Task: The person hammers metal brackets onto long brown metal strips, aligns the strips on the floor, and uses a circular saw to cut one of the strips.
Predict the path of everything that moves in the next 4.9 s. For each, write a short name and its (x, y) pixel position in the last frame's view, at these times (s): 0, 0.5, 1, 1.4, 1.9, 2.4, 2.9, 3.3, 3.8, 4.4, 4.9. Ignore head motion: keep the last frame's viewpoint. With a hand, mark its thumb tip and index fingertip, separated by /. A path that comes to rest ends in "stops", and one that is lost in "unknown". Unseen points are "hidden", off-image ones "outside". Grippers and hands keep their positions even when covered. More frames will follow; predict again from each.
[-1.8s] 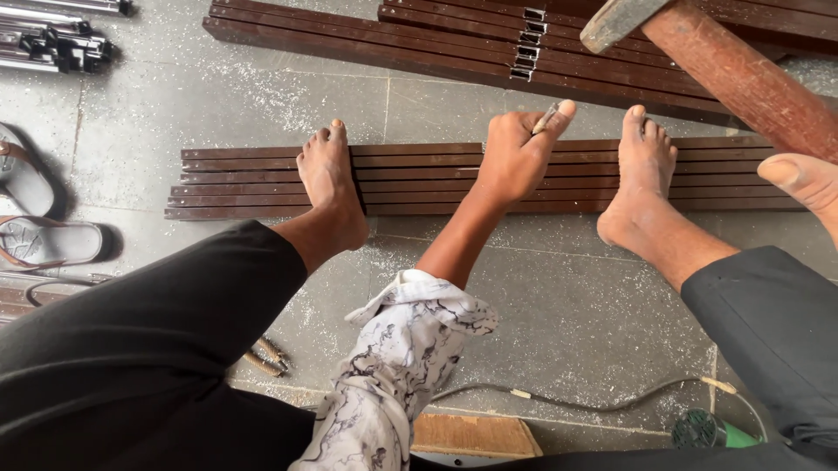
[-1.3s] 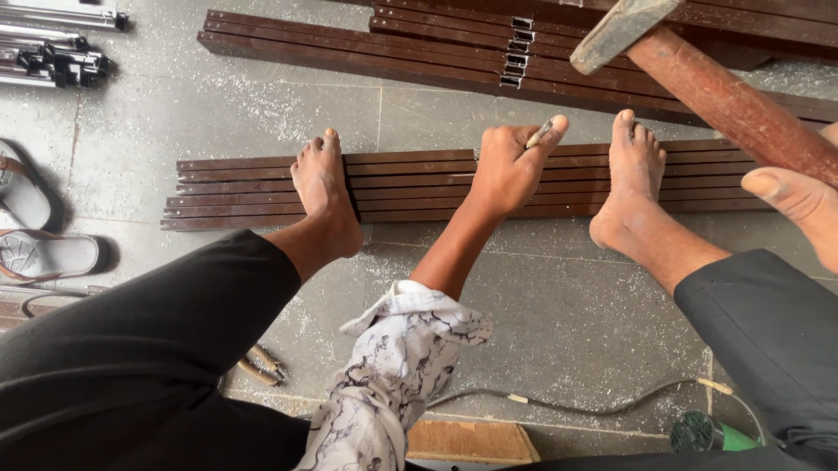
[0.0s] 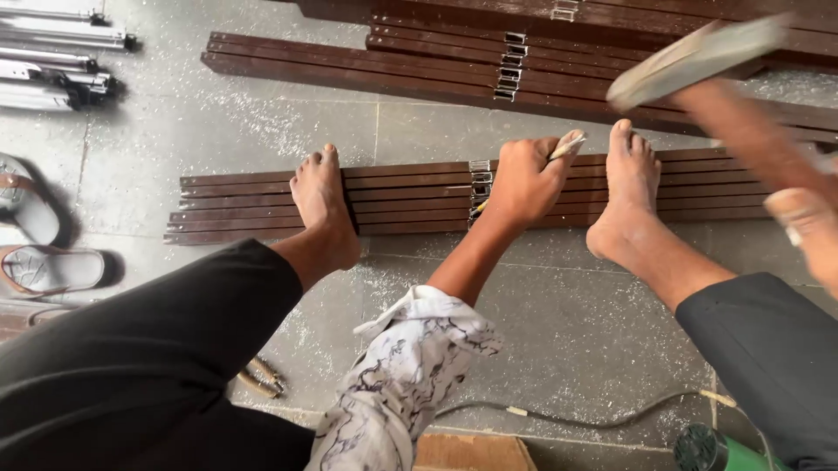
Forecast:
wooden-handled hammer: (740, 128) (735, 139) (709, 145) (701, 149) (784, 98) (689, 152) (677, 153) (668, 157) (653, 151) (693, 108) (737, 109)
thin yellow chisel: (526, 174) (458, 176) (467, 163) (479, 165) (505, 175) (464, 188) (469, 177) (471, 179) (474, 171) (486, 172) (593, 273)
left hand: (576, 140)/(560, 162) (455, 116)/(457, 148) (479, 118)/(466, 161) (500, 120)/(477, 168) (546, 136)/(515, 181) (473, 123)/(458, 171) (483, 121)/(464, 165) (493, 127)/(475, 173) (502, 130)/(483, 176) (517, 133)/(489, 177) (656, 294)/(650, 269)
right hand: (570, 186)/(628, 129) (594, 197)/(629, 121) (559, 168)/(619, 136) (566, 188)/(624, 134) (609, 130)/(618, 135) (612, 142)/(624, 142) (562, 179)/(617, 134) (586, 137)/(629, 136) (567, 170)/(608, 130) (580, 180)/(607, 137) (631, 139)/(638, 145)

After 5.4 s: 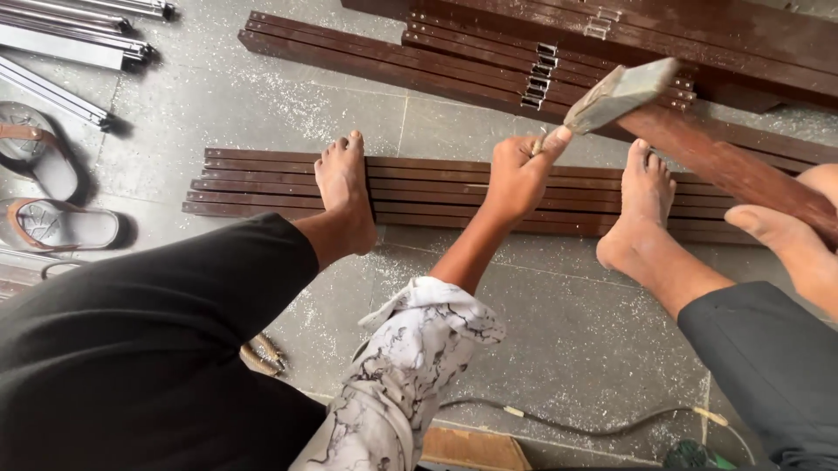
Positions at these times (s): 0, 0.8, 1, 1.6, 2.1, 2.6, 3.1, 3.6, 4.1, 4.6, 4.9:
wooden-handled hammer: (694, 150) (734, 131) (730, 126) (697, 134) (695, 134) (696, 137) (765, 113) (751, 126) (715, 154) (773, 114) (785, 47)
thin yellow chisel: (524, 170) (607, 272) (578, 230) (499, 166) (499, 167) (500, 164) (537, 179) (565, 226) (588, 213) (790, 145) (770, 51)
left hand: (565, 132)/(534, 174) (661, 296)/(666, 289) (634, 248)/(641, 224) (524, 123)/(500, 165) (529, 125)/(505, 168) (528, 121)/(504, 165) (586, 142)/(548, 183) (624, 222)/(614, 218) (575, 131)/(574, 166) (582, 48)/(623, 59) (510, 18)/(497, 1)
right hand: (601, 235)/(650, 140) (638, 167)/(651, 152) (640, 152)/(649, 153) (591, 221)/(640, 141) (631, 138)/(638, 146) (632, 135)/(644, 144) (650, 135)/(653, 148) (767, 200)/(779, 204) (738, 205)/(807, 200) (780, 179)/(818, 131) (723, 141)/(742, 132)

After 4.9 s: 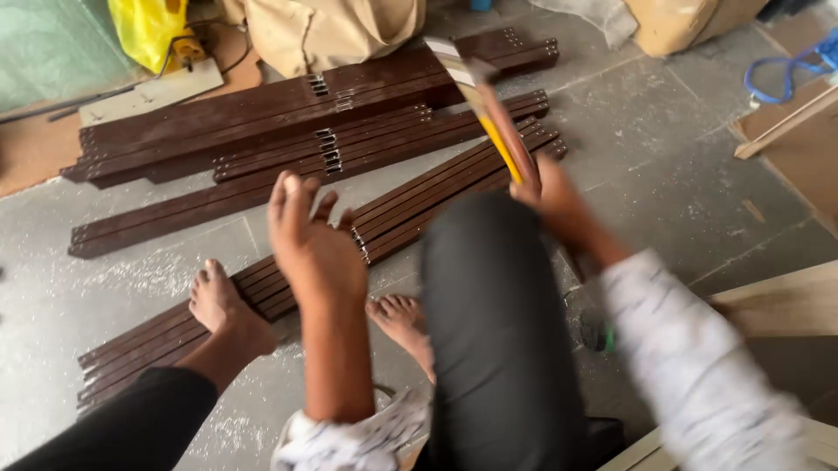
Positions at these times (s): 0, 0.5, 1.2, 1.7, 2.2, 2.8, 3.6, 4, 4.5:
wooden-handled hammer: (504, 131) (644, 344) stops
thin yellow chisel: (495, 136) (590, 319) stops
long brown notched metal strip: (367, 258) (367, 258) (367, 258) (365, 258) (371, 274) (389, 305) (381, 310) (395, 352) (391, 357)
left hand: (290, 183)/(289, 170) (181, 391)/(204, 380) (321, 368)/(297, 288) (327, 350)/(314, 321) (305, 342)/(305, 335) (312, 352)/(312, 346) (286, 356)/(290, 338) (306, 401)/(296, 393) (289, 354)/(284, 327)
right hand: (517, 191)/(528, 181) (537, 337)/(555, 317) (478, 317)/(451, 244) (438, 314)/(434, 284) (448, 303)/(443, 290) (458, 321)/(446, 294) (472, 324)/(461, 300) (490, 347)/(477, 334) (442, 286)/(439, 263)

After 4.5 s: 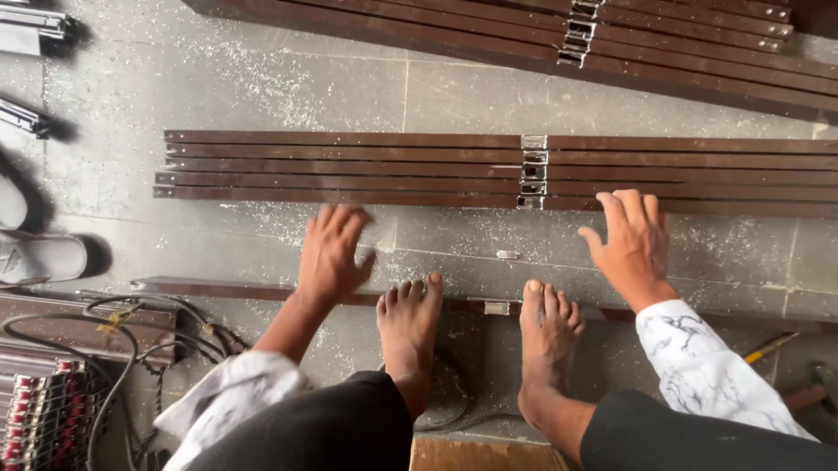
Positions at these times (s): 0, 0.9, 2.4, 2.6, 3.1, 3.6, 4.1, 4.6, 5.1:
long brown notched metal strip: (530, 203) (519, 224) (513, 295) stops
long brown notched metal strip: (533, 188) (533, 188) (533, 188) (533, 188) (530, 202) (517, 241) (529, 261) (527, 265) (524, 283)
left hand: (372, 254)/(372, 221) (359, 208)/(360, 212) (376, 230)/(367, 214) (370, 216)/(362, 181) (361, 206)/(354, 190) (387, 245)/(352, 229) (354, 263)/(356, 234) (361, 269)/(355, 256) (360, 269)/(348, 265)
right hand: (585, 231)/(599, 201) (603, 244)/(602, 212) (598, 235)/(606, 216) (583, 224)/(601, 189) (601, 208)/(604, 204) (596, 269)/(599, 229) (601, 274)/(612, 251) (593, 280)/(606, 266) (592, 277)/(596, 275)

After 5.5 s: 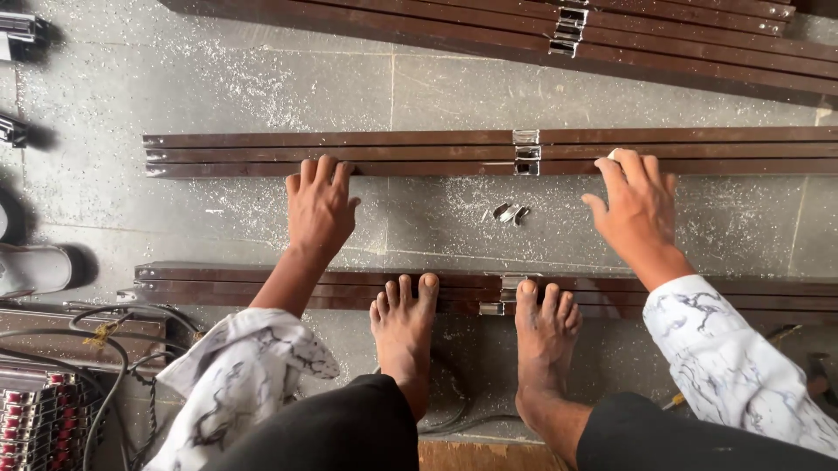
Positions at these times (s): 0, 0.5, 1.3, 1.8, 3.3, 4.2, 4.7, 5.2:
long brown notched metal strip: (526, 167) (529, 189) (523, 230) (523, 246) (527, 251) stops
left hand: (358, 199)/(346, 165) (348, 189)/(348, 178) (367, 242)/(363, 201) (368, 253)/(380, 220) (372, 244)/(387, 234) (382, 256)/(395, 233) stops
right hand: (587, 198)/(600, 164) (597, 189)/(602, 185) (576, 253)/(581, 219) (540, 262)/(543, 242) (535, 240)/(531, 242) (546, 237)/(540, 236) (552, 250)/(551, 242) (550, 258)/(552, 250)

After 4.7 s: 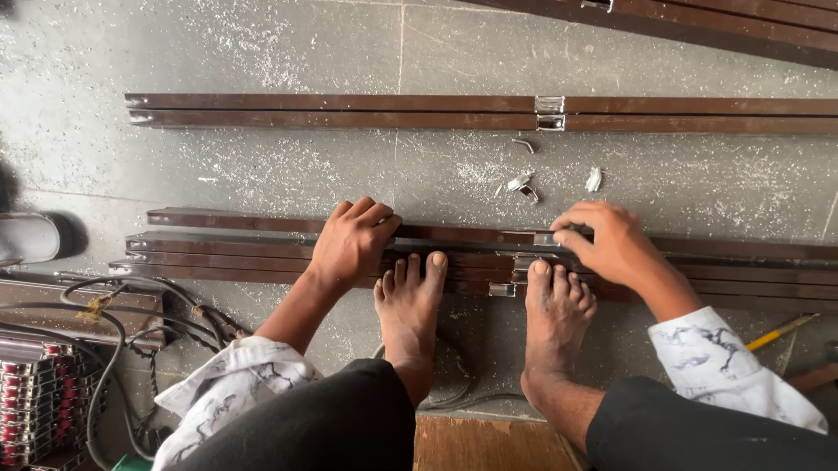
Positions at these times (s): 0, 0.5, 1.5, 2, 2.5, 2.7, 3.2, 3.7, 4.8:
wooden-handled hammer: (812, 379) (812, 379) (812, 379) (812, 379) outside (819, 324) (650, 276) (645, 275) (636, 284)
long brown notched metal strip: (542, 239) (540, 240) (540, 214) (557, 205) (593, 220) (595, 218) (601, 219) stops
left hand: (384, 240)/(396, 219) (390, 242)/(395, 216) (375, 226)/(377, 191) (402, 223)/(411, 180) (433, 219)/(439, 191) (446, 234)/(460, 189) (458, 238)/(479, 188) stops
right hand: (560, 236)/(559, 228) (557, 244)/(559, 236) (710, 335)/(728, 327) (734, 358)/(755, 346) (731, 348)/(748, 329) (724, 339)/(732, 316) (640, 318)/(668, 286) (638, 314)/(664, 282) (626, 320)/(652, 288)

